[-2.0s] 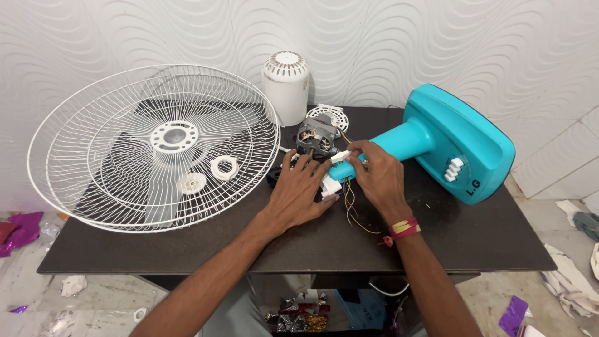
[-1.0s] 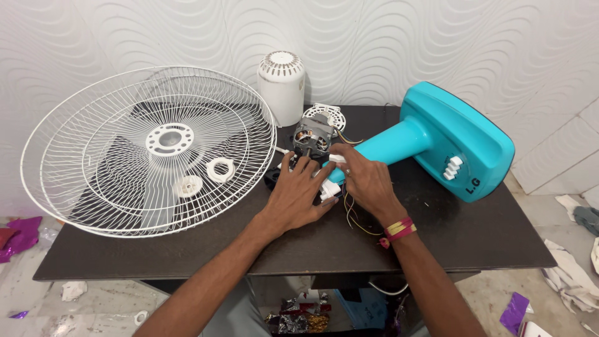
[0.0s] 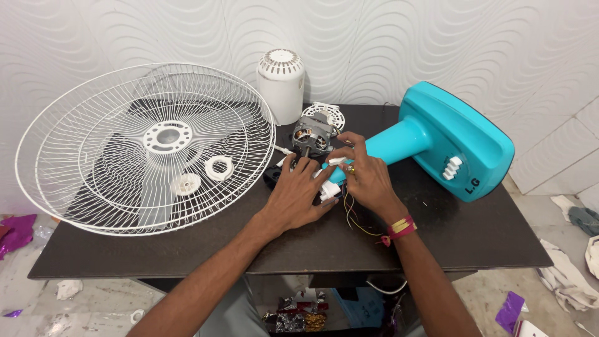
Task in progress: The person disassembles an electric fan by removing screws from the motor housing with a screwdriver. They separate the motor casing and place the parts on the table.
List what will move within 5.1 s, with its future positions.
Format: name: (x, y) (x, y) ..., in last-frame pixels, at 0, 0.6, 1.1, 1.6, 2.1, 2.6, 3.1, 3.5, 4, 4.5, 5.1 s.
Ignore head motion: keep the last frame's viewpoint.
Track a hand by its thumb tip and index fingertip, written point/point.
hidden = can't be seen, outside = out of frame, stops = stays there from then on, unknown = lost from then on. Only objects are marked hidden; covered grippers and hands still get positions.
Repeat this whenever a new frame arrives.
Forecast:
right hand: (342, 164)/(344, 137) (329, 167)/(336, 151) (333, 163)/(335, 152) (343, 154)/(338, 141) (330, 167)/(344, 153) (333, 165)/(332, 157) (341, 167)/(333, 166) (331, 167)/(333, 165) (351, 162)/(338, 146) (350, 159)/(340, 147) (344, 161)/(353, 152)

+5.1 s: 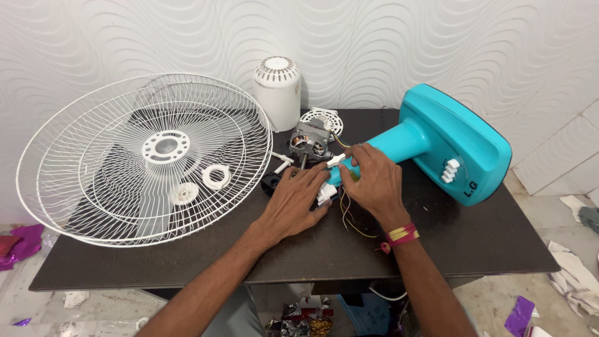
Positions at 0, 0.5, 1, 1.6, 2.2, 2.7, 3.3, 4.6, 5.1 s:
yellow-handled screwdriver: (356, 173) (360, 227) (360, 227) (360, 227) (360, 227) (382, 193) (383, 199) hidden hidden
right hand: (340, 166)/(349, 157) (331, 168)/(349, 157) (335, 168)/(338, 150) (344, 159)/(336, 143) (365, 233)/(356, 219) (396, 199)/(381, 190) (345, 162)/(336, 147) (339, 156)/(333, 153) (346, 153)/(336, 151)

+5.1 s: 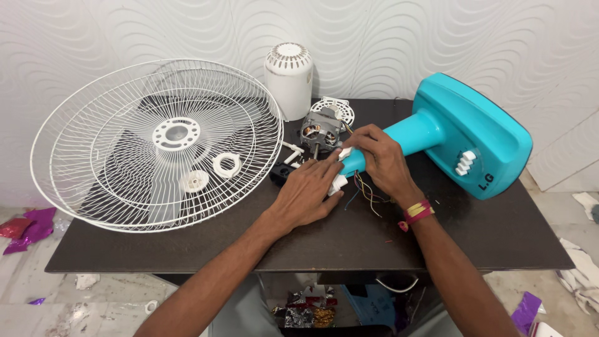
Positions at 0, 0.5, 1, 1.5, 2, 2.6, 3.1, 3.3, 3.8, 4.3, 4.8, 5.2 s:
white plastic wing bolt: (344, 153) (345, 148) (344, 148) (344, 147) (347, 146) (347, 147) (341, 151) (340, 152) (345, 152) (367, 130) (342, 152) (336, 152)
left hand: (338, 195)/(338, 164) (339, 191)/(340, 159) (337, 192)/(336, 165) (337, 192)/(339, 157) (338, 191)/(339, 160) (340, 194)/(337, 164) (340, 195)/(341, 160) (339, 195)/(342, 159) (340, 195)/(342, 160) (341, 195)/(342, 160) (321, 156)/(319, 141) (323, 156)/(324, 152)
right hand: (356, 144)/(346, 142) (339, 160)/(347, 140) (352, 145)/(340, 138) (350, 145)/(352, 139) (341, 153)/(351, 141) (339, 152)/(352, 137) (348, 156)/(337, 142) (352, 157)/(336, 146) (350, 156)/(343, 148) (365, 133)/(371, 123) (336, 160)/(348, 144) (335, 163)/(352, 141)

